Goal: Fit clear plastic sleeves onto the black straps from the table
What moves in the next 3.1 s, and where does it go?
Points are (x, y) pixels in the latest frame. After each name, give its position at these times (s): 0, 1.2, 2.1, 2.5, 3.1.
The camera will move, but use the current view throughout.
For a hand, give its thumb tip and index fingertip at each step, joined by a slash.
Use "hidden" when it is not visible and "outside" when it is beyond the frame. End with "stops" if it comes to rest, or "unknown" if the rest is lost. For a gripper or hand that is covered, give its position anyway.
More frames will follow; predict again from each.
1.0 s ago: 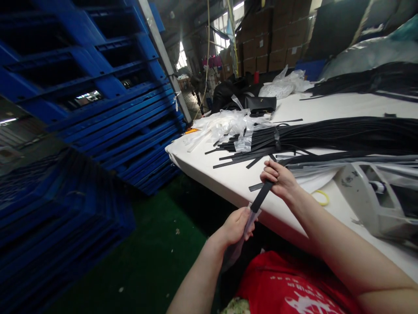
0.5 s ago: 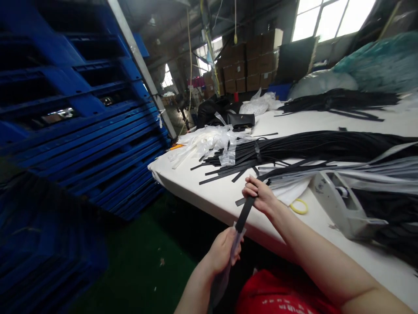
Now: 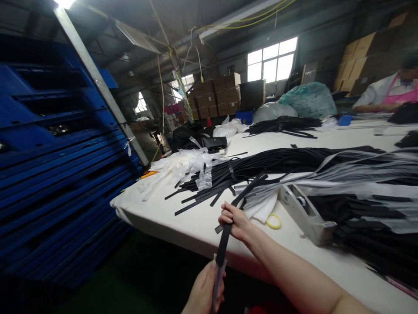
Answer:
bunch of black straps in clear sleeves: (221, 257) (214, 257) (179, 199) (187, 204) (195, 212)
left hand: (214, 261)/(225, 276) (207, 252)/(220, 265) (160, 186)/(190, 197) (173, 190)/(196, 202) (183, 199)/(201, 214)
right hand: (220, 202)/(222, 212) (213, 196)/(212, 205) (158, 140)/(153, 153) (170, 142)/(163, 157) (185, 118)/(182, 123)

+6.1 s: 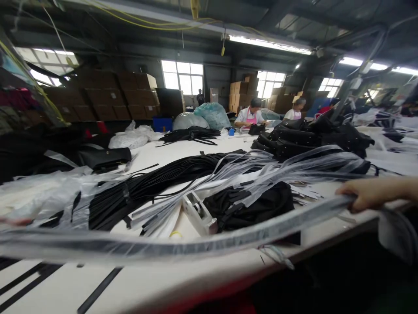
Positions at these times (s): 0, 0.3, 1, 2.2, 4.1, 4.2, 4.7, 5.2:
bunch of black straps in clear sleeves: (196, 249) (310, 146) (181, 259) stops
right hand: (351, 206)/(346, 203) (341, 133)/(351, 138) (267, 232)/(264, 225) (162, 248)/(165, 240) outside outside (154, 271)/(162, 253) outside/(128, 312)

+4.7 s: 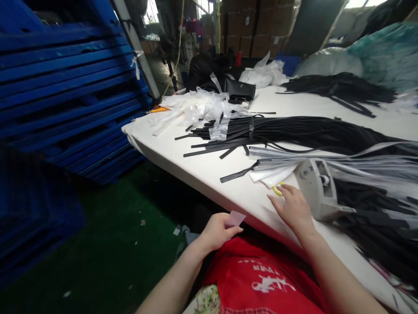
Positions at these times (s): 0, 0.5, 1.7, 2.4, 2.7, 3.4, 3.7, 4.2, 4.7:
bunch of clear plastic sleeves: (235, 219) (238, 217) (234, 219) (234, 220) (226, 216) (238, 220) (255, 220) (214, 242) (168, 267)
left hand: (242, 230)/(238, 234) (247, 230)/(243, 232) (245, 231)/(239, 231) (243, 236)/(245, 243) (233, 222)/(236, 240) (242, 227)/(243, 243) (258, 226)/(258, 235) unknown
right hand: (268, 196)/(274, 188) (256, 206)/(253, 204) (239, 220)/(247, 225) (229, 226)/(239, 226) (254, 186)/(255, 191) (260, 173)/(263, 176) (256, 163)/(258, 166) unknown

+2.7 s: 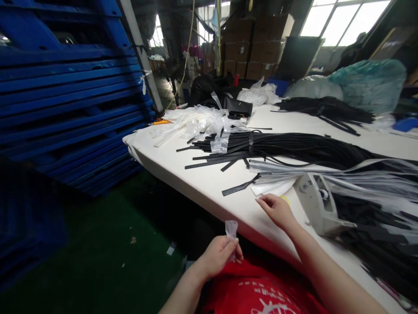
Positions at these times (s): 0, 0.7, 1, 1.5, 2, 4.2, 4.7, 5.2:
bunch of clear plastic sleeves: (231, 232) (243, 236) (260, 236) (219, 262) (169, 293) hidden hidden (162, 287)
left hand: (239, 238)/(242, 259) (249, 244)/(249, 262) (264, 242)/(265, 253) unknown
right hand: (258, 200)/(258, 205) (262, 187)/(266, 190) (258, 176)/(260, 179) unknown

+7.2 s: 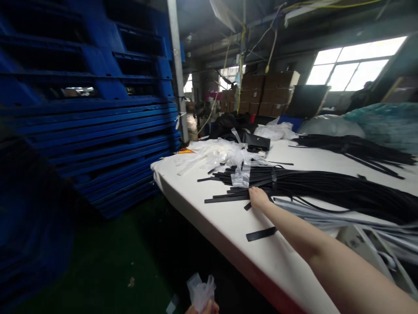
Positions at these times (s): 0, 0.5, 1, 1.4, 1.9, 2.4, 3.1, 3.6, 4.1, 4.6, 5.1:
bunch of clear plastic sleeves: hidden hidden hidden (219, 284) outside outside outside outside outside outside outside
few long black straps: (240, 195) (250, 206) (277, 237) (266, 243) (264, 267) (258, 278) (270, 261) (270, 261) (269, 261) (283, 265) (265, 279)
right hand: (248, 199)/(248, 194) (249, 208)/(246, 205) (241, 264)/(230, 260) (258, 261)/(247, 247) (249, 273)/(245, 271) (244, 282)/(239, 274) (263, 257)/(260, 250) (262, 260)/(260, 254) (261, 261)/(257, 259) (274, 265)/(268, 256) (253, 292)/(248, 290)

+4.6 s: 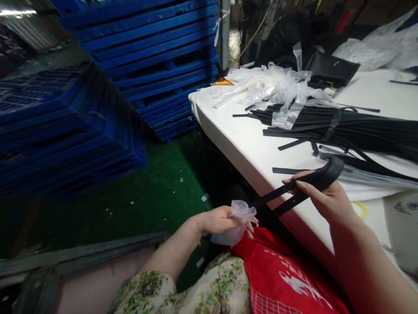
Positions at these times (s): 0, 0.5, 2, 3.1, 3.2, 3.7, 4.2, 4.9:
bunch of clear plastic sleeves: (240, 217) (248, 215) (258, 222) (249, 223) (249, 223) (242, 233) (249, 254) (249, 250)
few long black straps: (310, 181) (284, 184) (289, 192) (276, 190) (274, 189) (277, 197) (274, 209) (271, 211)
left hand: (249, 222)/(258, 232) (259, 218)/(260, 231) (262, 233)/(261, 236) (261, 218)/(258, 226) (260, 216)/(257, 224) (261, 216)/(262, 218) (257, 237)/(263, 253) (259, 227)/(268, 244)
right hand: (297, 183)/(293, 178) (268, 194)/(263, 194) (301, 178)/(272, 191) unknown

